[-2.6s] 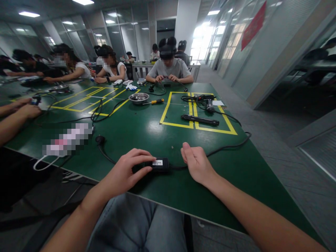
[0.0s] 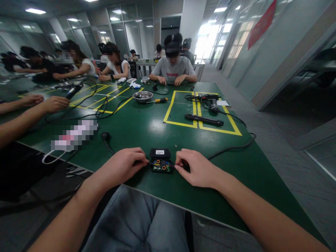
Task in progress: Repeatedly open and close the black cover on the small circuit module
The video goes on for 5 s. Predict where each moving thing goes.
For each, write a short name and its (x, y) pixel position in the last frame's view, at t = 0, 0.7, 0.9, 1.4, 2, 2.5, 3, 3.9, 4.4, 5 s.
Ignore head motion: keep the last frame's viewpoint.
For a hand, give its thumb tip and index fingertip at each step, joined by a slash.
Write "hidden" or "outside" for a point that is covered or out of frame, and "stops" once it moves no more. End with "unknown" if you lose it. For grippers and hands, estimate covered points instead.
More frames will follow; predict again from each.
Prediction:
black cover with white label: (160, 153) (161, 158) (162, 164) (163, 164) (163, 164) (159, 152) (160, 154) (160, 154) (160, 154) (158, 150)
left hand: (145, 163)/(147, 167) (154, 161)/(163, 157) (155, 168)/(166, 165) (156, 169)/(165, 164) (157, 168)/(165, 162) (154, 155)/(156, 151) (150, 168)/(153, 161) (146, 163)/(147, 167) (146, 164)/(147, 168) (152, 154)/(160, 151)
right hand: (177, 167)/(179, 169) (177, 169)/(179, 168) (177, 169)/(177, 167) (168, 171)/(168, 164) (169, 172)/(168, 163) (169, 173)/(172, 163) (171, 172)/(170, 163) (177, 169)/(179, 170) stops

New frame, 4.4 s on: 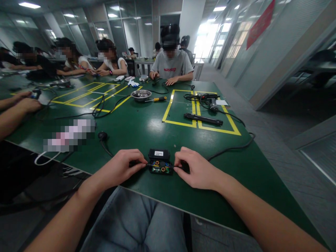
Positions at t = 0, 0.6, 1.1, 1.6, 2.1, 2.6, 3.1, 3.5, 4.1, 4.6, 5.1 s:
black cover with white label: (159, 154) (156, 150) (162, 164) (162, 164) (162, 164) (162, 164) (158, 151) (158, 154) stops
left hand: (145, 164)/(146, 168) (150, 154)/(158, 151) (154, 168)/(164, 165) (156, 169)/(164, 165) (156, 170)/(164, 164) (156, 170)/(164, 165) (154, 157)/(156, 148) (149, 161)/(153, 156) (149, 171)/(153, 162) (144, 164)/(146, 169) (150, 155)/(160, 154)
right hand: (176, 169)/(179, 170) (176, 169)/(179, 169) (177, 169)/(178, 168) (169, 173)/(169, 166) (168, 173)/(169, 166) (168, 173)/(169, 166) (168, 174)/(173, 161) (169, 174)/(173, 165) (169, 174)/(169, 164) (176, 166)/(178, 169) (176, 167)/(178, 169)

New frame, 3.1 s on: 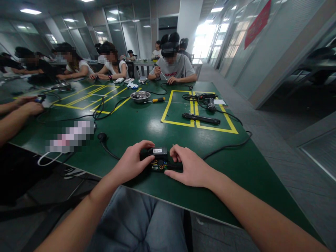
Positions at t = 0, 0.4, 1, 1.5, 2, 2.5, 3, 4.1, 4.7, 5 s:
black cover with white label: (157, 151) (157, 154) (158, 154) (158, 154) (158, 154) (160, 164) (158, 163) (155, 152) stops
left hand: (152, 157)/(155, 148) (148, 160)/(152, 155) (148, 170)/(152, 162) (143, 164)/(145, 168) (149, 154)/(159, 153) (149, 168)/(161, 163) (152, 161)/(159, 156) (149, 168)/(153, 156) (146, 170)/(150, 164) (145, 164)/(146, 169)
right hand: (166, 173)/(172, 161) (167, 173)/(171, 165) (168, 173)/(168, 164) (175, 165)/(176, 168) (174, 166)/(177, 168) (174, 167)/(175, 168) (170, 171)/(166, 159) (167, 173)/(164, 165) (169, 174)/(165, 167) (172, 170)/(173, 172)

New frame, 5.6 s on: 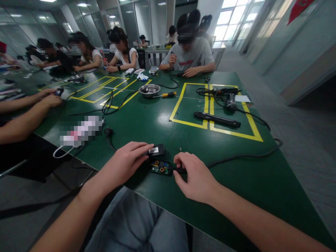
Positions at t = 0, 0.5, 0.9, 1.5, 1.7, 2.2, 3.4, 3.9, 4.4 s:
black cover with white label: (154, 150) (161, 166) (161, 166) (157, 154) stops
left hand: (148, 157)/(156, 149) (155, 170)/(165, 165) (155, 167)/(164, 163) (149, 161)/(154, 154) (151, 170)/(155, 161) (153, 172)/(156, 161) (152, 171)/(156, 161) (153, 172)/(156, 163) (145, 168)/(148, 168)
right hand: (176, 172)/(175, 167) (176, 174)/(172, 165) (175, 174)/(170, 162) (170, 174)/(168, 165) (170, 173)/(168, 165) (171, 174)/(168, 165) (171, 173)/(168, 164) (172, 173)/(167, 164) (176, 173)/(172, 170)

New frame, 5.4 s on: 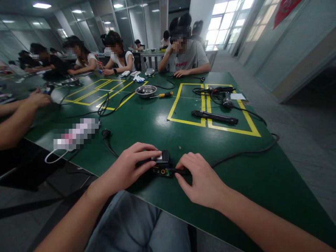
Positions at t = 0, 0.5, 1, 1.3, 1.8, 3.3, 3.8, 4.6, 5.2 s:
black cover with white label: (158, 157) (164, 168) (159, 152) (160, 154) (160, 154) (163, 171) (162, 170) (162, 170) (158, 152)
left hand: (154, 161)/(163, 154) (161, 173)/(169, 167) (157, 155)/(158, 152) (152, 163)/(154, 158) (154, 174)/(156, 162) (154, 173)/(166, 168) (156, 175)/(166, 168) (157, 175)/(165, 169) (155, 159)/(159, 151)
right hand: (178, 173)/(179, 174) (179, 173)/(179, 174) (178, 173)/(178, 174) (174, 176)/(170, 164) (173, 177)/(169, 167) (180, 174)/(179, 175) (172, 178)/(168, 167) (171, 177)/(169, 169) (172, 177)/(178, 170)

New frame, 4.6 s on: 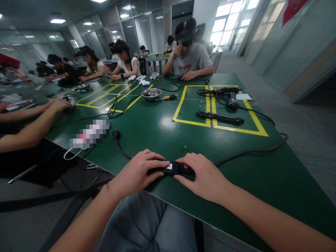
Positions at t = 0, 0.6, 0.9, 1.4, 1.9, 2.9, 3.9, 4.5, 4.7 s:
black cover with white label: (169, 167) (165, 151) (167, 154) (166, 154) (166, 154) (171, 167) (164, 154) (166, 156) (168, 154)
left hand: (164, 172)/(172, 166) (161, 157)/(165, 149) (158, 159)/(163, 154) (160, 171)/(164, 160) (154, 165)/(155, 170) (162, 172)/(171, 167) (159, 160)/(164, 155) (154, 165)/(162, 159) (156, 161)/(164, 158)
right hand: (178, 175)/(175, 167) (178, 175)/(184, 169) (177, 176)/(177, 165) (178, 175)/(177, 166) (185, 171)/(186, 174) (186, 173)/(185, 171) (178, 176)/(177, 162) (180, 175)/(178, 168) (180, 176)/(178, 167)

